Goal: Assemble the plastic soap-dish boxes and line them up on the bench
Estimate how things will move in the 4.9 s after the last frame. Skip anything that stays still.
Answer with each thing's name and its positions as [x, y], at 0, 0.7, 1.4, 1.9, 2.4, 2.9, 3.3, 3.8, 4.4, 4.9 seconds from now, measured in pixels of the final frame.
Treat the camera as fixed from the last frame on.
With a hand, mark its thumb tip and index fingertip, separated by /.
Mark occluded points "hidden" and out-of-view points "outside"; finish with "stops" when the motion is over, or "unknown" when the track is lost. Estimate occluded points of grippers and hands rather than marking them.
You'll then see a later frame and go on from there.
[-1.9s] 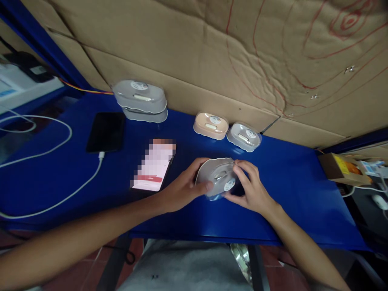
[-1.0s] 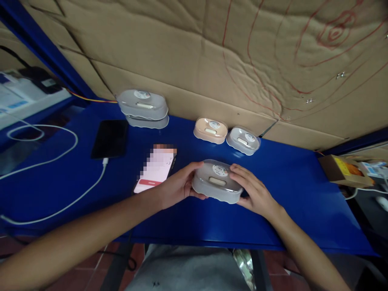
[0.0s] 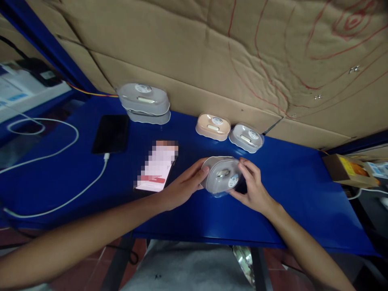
gray soap-dish body: [218, 175] [219, 175] [276, 166] [257, 145] [248, 140] stops
peach soap-dish body: [213, 127] [213, 127] [220, 132] [221, 185] [225, 179] [219, 185] [220, 178] [256, 152] [220, 175] [215, 177]
clear lid with sticker: [224, 176] [225, 175] [279, 163] [260, 143] [249, 137] stops
clear lid with sticker: [214, 124] [214, 124] [222, 128] [228, 184] [235, 177] [244, 159] stops
cream soap-dish tray: hidden hidden hidden hidden hidden hidden [217, 198] [202, 165] [197, 176] hidden
left hand: [210, 166]/[220, 162] [214, 170]/[220, 160] [213, 137]/[220, 125] [205, 194]/[219, 175] [215, 194]/[218, 157] [205, 201]/[216, 157] [215, 199]/[216, 152] [205, 154]/[205, 149] [207, 152]/[211, 152] [209, 165]/[209, 151]
right hand: [229, 189]/[240, 166] [230, 189]/[239, 162] [280, 177]/[283, 156] [259, 156]/[266, 140] [227, 201]/[225, 171] [238, 173]/[238, 157] [222, 202]/[219, 181] [271, 158]/[248, 149] [225, 198]/[221, 177] [222, 195]/[221, 169]

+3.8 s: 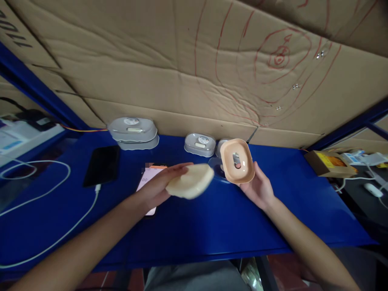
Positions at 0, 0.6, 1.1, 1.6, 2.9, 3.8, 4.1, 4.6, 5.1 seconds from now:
peach soap-dish body: [237, 161] [205, 188] [202, 191] [199, 185] [225, 186] [237, 150] [230, 148] stops
gray soap-dish body: [199, 145] [199, 145] [199, 145] [199, 145] [202, 146] [210, 191] stops
clear lid with sticker: [217, 167] [217, 167] [217, 167] [212, 171] [228, 183] [238, 148] [230, 146] stops
clear lid with sticker: [201, 141] [201, 141] [201, 141] [201, 141] [202, 142] [211, 188] [210, 188] [225, 168] [225, 167]
cream soap-dish tray: [190, 181] [186, 193] hidden hidden hidden hidden hidden hidden hidden
left hand: [191, 170]/[193, 165] [192, 169]/[198, 168] [196, 180]/[196, 166] [191, 171]/[194, 167] [203, 161]/[203, 145] [197, 201]/[210, 185] [198, 205]/[205, 170] [196, 207]/[202, 169] [203, 208]/[203, 171]
right hand: [251, 164]/[232, 159] [216, 210]/[207, 189] [213, 208]/[208, 182] [228, 185]/[223, 167] [236, 201]/[228, 177] [245, 163]/[247, 147] [218, 211]/[212, 179] [228, 181]/[228, 164] [214, 214]/[207, 194]

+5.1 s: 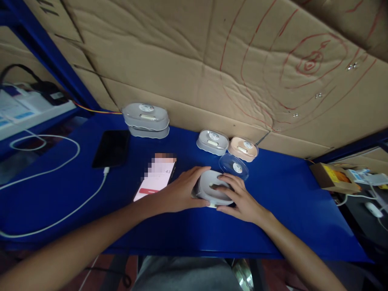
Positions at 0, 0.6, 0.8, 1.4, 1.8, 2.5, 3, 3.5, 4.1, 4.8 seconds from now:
gray soap-dish body: [213, 143] [213, 143] [213, 143] [213, 143] [213, 143] [213, 143] [213, 143] [213, 143] [222, 144] [224, 186]
gray soap-dish body: [214, 188] [252, 160] [248, 162] [216, 184] [216, 183] [211, 182] [216, 179] [216, 178] [253, 176] [254, 154]
clear lid with sticker: [213, 140] [213, 140] [213, 140] [213, 140] [213, 140] [213, 140] [213, 140] [213, 140] [219, 140] [219, 182]
clear lid with sticker: [234, 167] [234, 167] [234, 167] [234, 167] [234, 167] [235, 164] [219, 176] [218, 176] [256, 174] [256, 151]
cream soap-dish tray: [212, 205] [214, 170] [212, 167] [199, 185] [198, 182] hidden hidden hidden hidden hidden
left hand: [209, 204]/[212, 168] [205, 169]/[208, 164] [202, 162]/[211, 168] [211, 202]/[210, 161] [213, 193]/[209, 162] [204, 179]/[205, 163] [206, 176]/[208, 161] [204, 172]/[206, 161] [210, 158]/[216, 141] [204, 195]/[216, 173]
right hand: [218, 212]/[214, 191] [268, 166]/[246, 157] [264, 166]/[245, 156] [220, 205]/[214, 184] [220, 203]/[215, 181] [241, 178]/[238, 163] [227, 196]/[225, 177] [224, 198]/[223, 178] [261, 187]/[258, 174] [259, 165]/[257, 151]

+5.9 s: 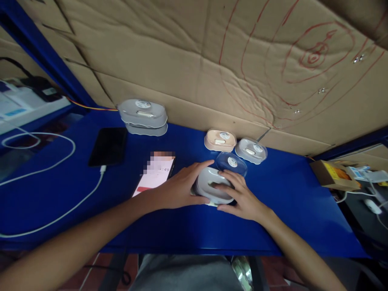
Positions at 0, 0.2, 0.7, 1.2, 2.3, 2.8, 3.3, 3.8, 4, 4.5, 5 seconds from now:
gray soap-dish body: [214, 186] [215, 183] [258, 156] [220, 179] [213, 179] [214, 180] [214, 179] [213, 181] [219, 181] [258, 180] [266, 157]
peach soap-dish body: [219, 141] [219, 141] [219, 141] [219, 141] [219, 141] [219, 141] [219, 141] [219, 141] [219, 141] [228, 143] [223, 167]
clear lid with sticker: [231, 163] [231, 163] [231, 163] [231, 163] [233, 163] [217, 176] [216, 176] [216, 177] [220, 178] [260, 177] [267, 154]
clear lid with sticker: [221, 138] [221, 138] [221, 138] [221, 138] [221, 138] [221, 138] [221, 138] [221, 138] [221, 138] [229, 139] [224, 164]
cream soap-dish tray: [211, 203] [206, 198] [209, 154] [201, 180] hidden hidden hidden hidden hidden hidden hidden
left hand: [210, 202]/[213, 161] [206, 209]/[212, 161] [191, 147]/[208, 157] [210, 198]/[210, 156] [203, 174]/[207, 159] [205, 166]/[210, 160] [206, 167]/[209, 162] [207, 167]/[209, 162] [209, 171]/[211, 165] [214, 155]/[220, 139] [204, 177]/[212, 165]
right hand: [219, 209]/[215, 187] [223, 204]/[219, 186] [275, 160]/[257, 151] [227, 202]/[223, 182] [239, 175]/[238, 160] [227, 196]/[225, 173] [225, 195]/[223, 173] [221, 200]/[223, 172] [226, 200]/[224, 173] [268, 191]/[263, 171] [271, 166]/[273, 152]

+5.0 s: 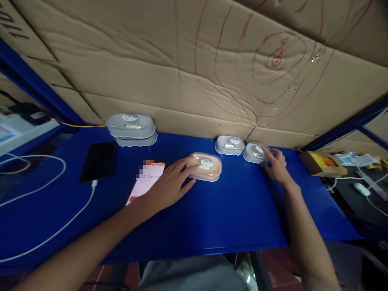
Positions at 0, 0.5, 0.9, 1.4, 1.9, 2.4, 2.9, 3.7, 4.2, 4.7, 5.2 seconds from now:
gray soap-dish body: [256, 154] [227, 147] stops
peach soap-dish body: [204, 167] [206, 178] [206, 182] [203, 191] [204, 186] [208, 183] [217, 173] [209, 184] [211, 177] [204, 179] [206, 180]
clear lid with sticker: [256, 151] [228, 144] stops
clear lid with sticker: [206, 164] [206, 174] [206, 176] [218, 166] [219, 161] stops
cream soap-dish tray: hidden hidden hidden hidden hidden hidden [187, 166] [190, 156] [189, 175] [209, 195] hidden
left hand: [195, 179]/[202, 167] [199, 193]/[204, 177] [202, 199]/[199, 163] [196, 206]/[205, 170] [201, 205]/[202, 165] [203, 201]/[198, 159] [192, 175]/[179, 147] [185, 158]/[182, 152] [201, 188]/[197, 161] [202, 193]/[199, 159] [196, 179]/[197, 162]
right hand: [262, 162]/[263, 148] [227, 185]/[227, 160] [220, 197]/[214, 173] [230, 182]/[226, 166] [214, 204]/[206, 188] [220, 193]/[212, 184] [229, 186]/[222, 177] [226, 194]/[217, 185] [231, 187]/[222, 178] [221, 193]/[212, 182] [221, 190]/[215, 174]

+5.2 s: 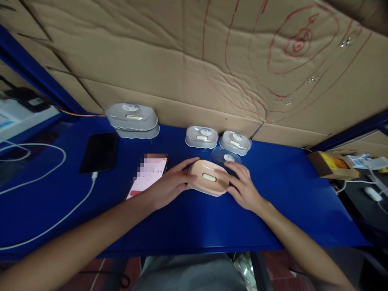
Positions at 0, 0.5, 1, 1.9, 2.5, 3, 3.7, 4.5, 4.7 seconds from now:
clear lid with sticker: [226, 158] [210, 171] [213, 178] [210, 181] [213, 183] [212, 182] stops
left hand: [198, 176]/[200, 158] [198, 171]/[201, 162] [201, 171]/[205, 160] [206, 181]/[206, 164] [208, 199]/[206, 168] [209, 195]/[207, 162] [197, 166]/[203, 160] [198, 168]/[207, 162] [199, 169]/[207, 162]
right hand: [224, 188]/[219, 171] [226, 186]/[223, 166] [218, 200]/[217, 177] [215, 206]/[212, 179] [218, 200]/[225, 166] [220, 193]/[228, 168] [220, 198]/[224, 168] [221, 195]/[219, 174] [220, 195]/[219, 172]

